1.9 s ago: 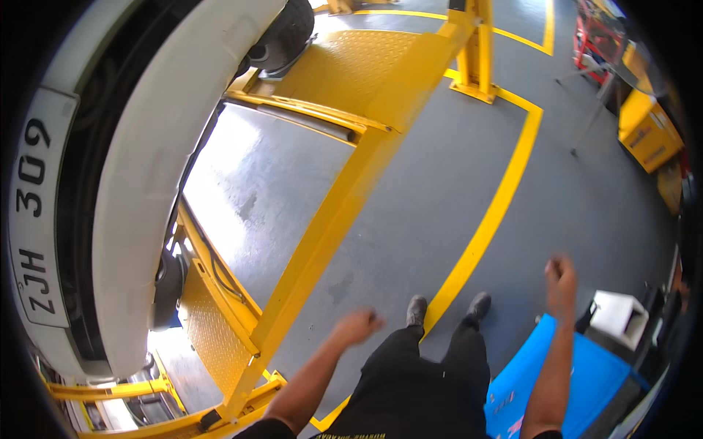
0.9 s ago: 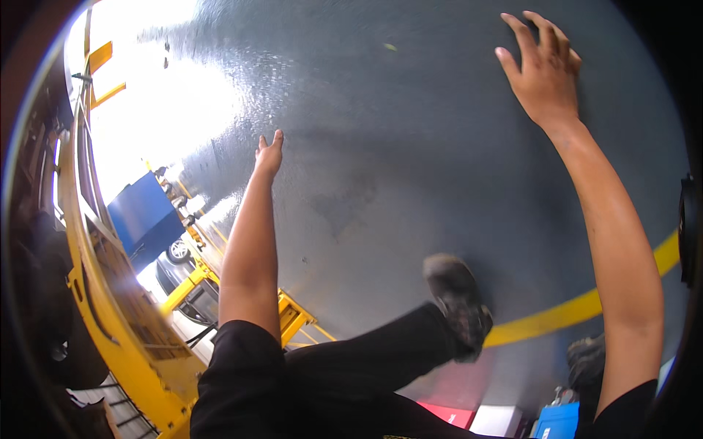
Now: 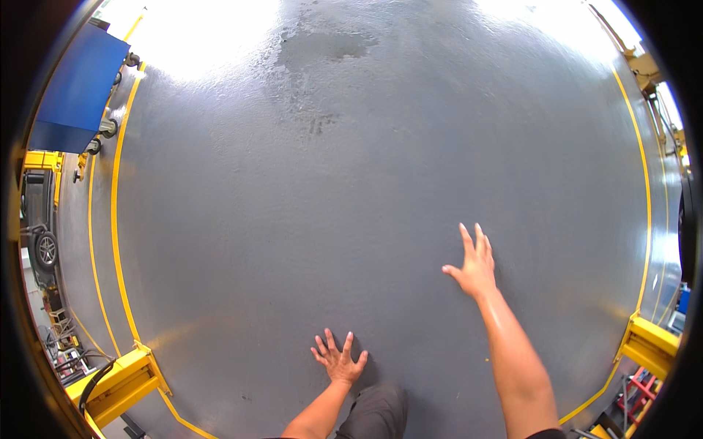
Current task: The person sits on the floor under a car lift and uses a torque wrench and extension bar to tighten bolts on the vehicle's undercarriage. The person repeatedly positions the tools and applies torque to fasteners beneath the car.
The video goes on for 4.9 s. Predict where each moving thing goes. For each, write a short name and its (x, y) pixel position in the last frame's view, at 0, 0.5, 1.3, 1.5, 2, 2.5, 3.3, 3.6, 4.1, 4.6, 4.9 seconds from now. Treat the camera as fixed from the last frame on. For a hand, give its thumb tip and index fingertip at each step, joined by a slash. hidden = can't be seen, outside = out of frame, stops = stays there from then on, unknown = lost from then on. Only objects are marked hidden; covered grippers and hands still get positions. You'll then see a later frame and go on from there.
left hand: (365, 352)/(351, 333) (278, 250)/(253, 251) (285, 249)/(255, 248) (327, 275)/(281, 273) (285, 280)/(276, 279) unknown
right hand: (448, 269)/(464, 226) (433, 256)/(458, 202) (437, 249)/(456, 200) (415, 181)/(425, 173) outside unknown

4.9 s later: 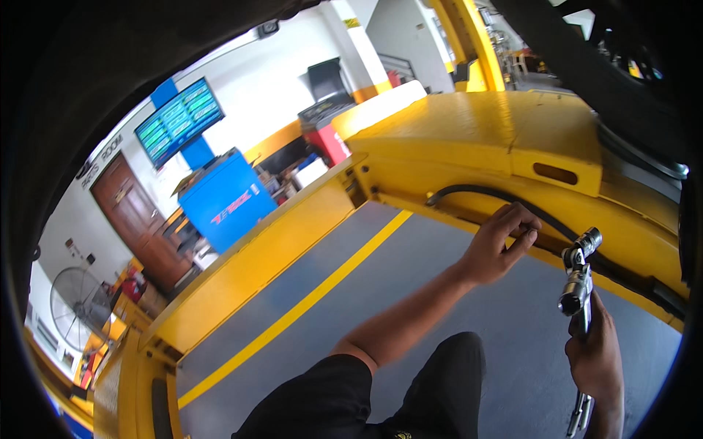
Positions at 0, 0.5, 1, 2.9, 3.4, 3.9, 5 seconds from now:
long chrome breaker bar with knurled handle: (580, 340) (528, 344) (501, 328) (390, 132) (297, 124) (392, 126) (359, 155)
chrome breaker bar with socket: (587, 335) (529, 335) (503, 321) hidden hidden (620, 155) (565, 130)
left hand: (533, 236)/(531, 226) (495, 231)/(490, 223) (499, 238)/(493, 233) outside outside outside outside
right hand: (580, 341)/(578, 311) (517, 342)/(516, 327) (484, 328)/(481, 312) (655, 148)/(661, 148) (643, 159)/(647, 143) (560, 120)/(560, 115) outside

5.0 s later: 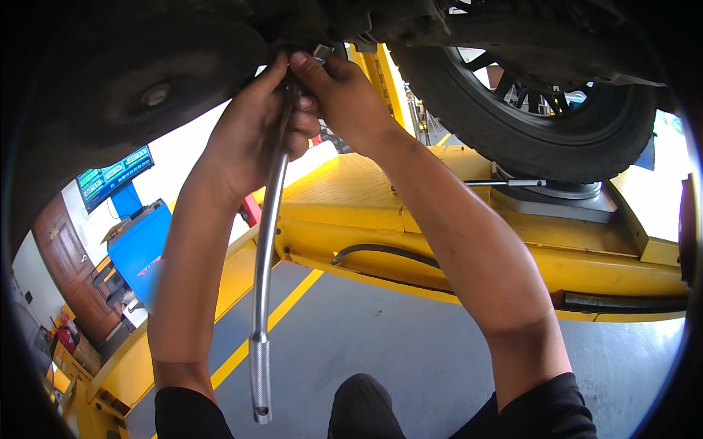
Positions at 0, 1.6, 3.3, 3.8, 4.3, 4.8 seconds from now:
long chrome breaker bar with knurled handle: (268, 230) (173, 175) hidden hidden (235, 168) (214, 219)
gray metal extension pipe: (626, 303) (626, 303) (610, 320) (629, 334) (562, 362) (363, 375)
left hand: (284, 58)/(307, 87) (130, 216)/(165, 159) unknown
right hand: (291, 62)/(292, 81) (301, 47)/(290, 33) (658, 314)/(659, 300) unknown

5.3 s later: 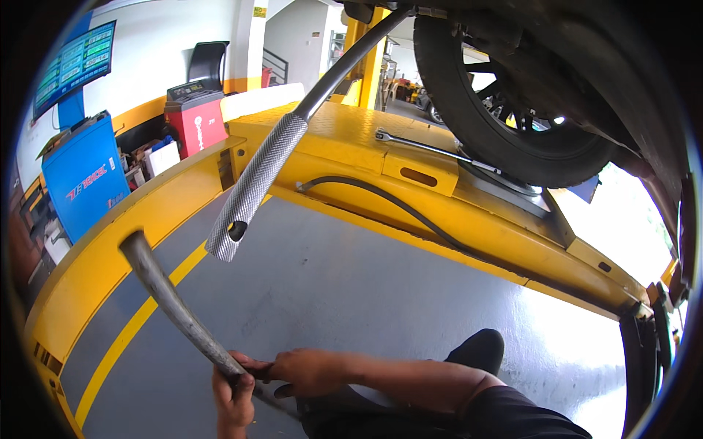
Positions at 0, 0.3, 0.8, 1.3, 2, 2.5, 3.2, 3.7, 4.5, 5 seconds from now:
long chrome breaker bar with knurled handle: (319, 97) (319, 97) (314, 100) (314, 86) (325, 92) (391, 44) (406, 39) (404, 41) (397, 76) (387, 84)
gray metal extension pipe: (198, 335) (117, 377) (138, 349) (128, 387) (174, 339) (284, 232) (222, 234) (251, 236) (356, 209) (382, 209)
left hand: (250, 373)/(240, 355) outside/(174, 415) outside outside outside/(184, 433) (260, 375)/(238, 354) outside outside (338, 371)/(329, 383) (361, 375)/(351, 380)
right hand: (279, 394)/(265, 379) (320, 193)/(277, 209) (364, 40)/(331, 45) (352, 40)/(320, 51) (363, 43)/(338, 56) (382, 43)/(355, 54) (390, 38)/(361, 44) (393, 45)/(353, 67) (400, 87)/(361, 100) (422, 87)/(377, 86)

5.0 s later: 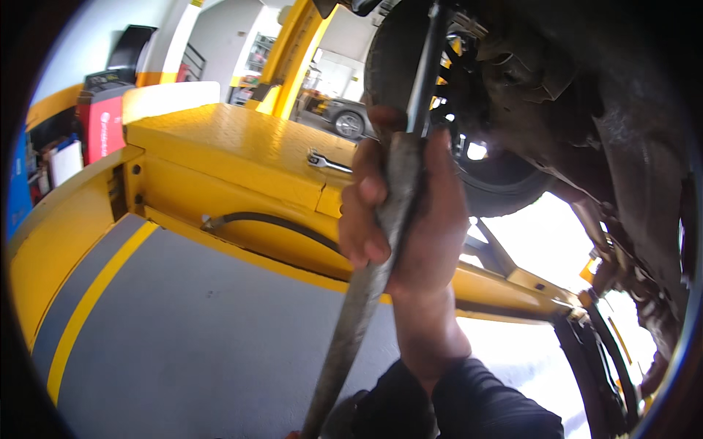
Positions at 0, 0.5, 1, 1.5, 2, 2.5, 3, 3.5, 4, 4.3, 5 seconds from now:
long chrome breaker bar with knurled handle: (418, 115) (405, 177) (405, 222) (432, 178) (422, 148) (380, 141) (375, 150) (312, 120) (361, 115) (361, 110) (390, 115)
gray metal extension pipe: (362, 296) (389, 372) (371, 430) (286, 380) (308, 396) (280, 337) (286, 298) (273, 285) (260, 286) (245, 276) (264, 289)
left hand: (321, 437)/outside outside outside (224, 414)/(216, 416) (221, 414)/(210, 412) (217, 403)/(199, 395) (220, 394)/(206, 394) (210, 381)/(201, 383) (189, 364)/(178, 361) (185, 360)/(175, 359) (192, 363)/(180, 362)
right hand: (453, 130)/(384, 110) (435, 87)/(397, 75) (438, 87)/(408, 80) (438, 140)/(429, 128) (469, 22)/(435, 38) (437, 16)/(414, 26) (434, 19)/(420, 31) (369, 22)/(356, 53) (436, 25)/(412, 49) (442, 16)/(417, 42) (442, 25)/(428, 57)

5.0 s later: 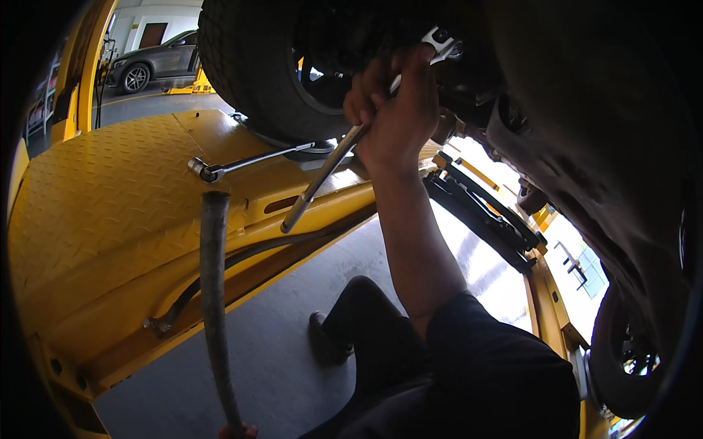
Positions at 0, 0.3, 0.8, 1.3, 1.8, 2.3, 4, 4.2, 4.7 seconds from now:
long chrome breaker bar with knurled handle: (354, 135) (346, 130) (346, 140) (317, 157) (316, 130) (318, 125) (336, 210) (337, 199) (383, 227)
gray metal extension pipe: (214, 318) (225, 315) (245, 338) (234, 340) (235, 348) (187, 358) (198, 388) (211, 392) (251, 377)
left hand: (252, 426)/(248, 436) (253, 423)/(248, 434) (249, 422)/(246, 429) (261, 425)/(260, 437) (287, 414)/(287, 423) (283, 422)/(283, 430) outside outside outside
right hand: (430, 49)/(390, 66) (430, 48)/(395, 60) (434, 42)/(405, 63) (283, 174)/(284, 197) (297, 150)/(290, 170) (369, 64)/(316, 89) (408, 74)/(365, 123) (403, 76)/(357, 126) (420, 102)/(403, 132)

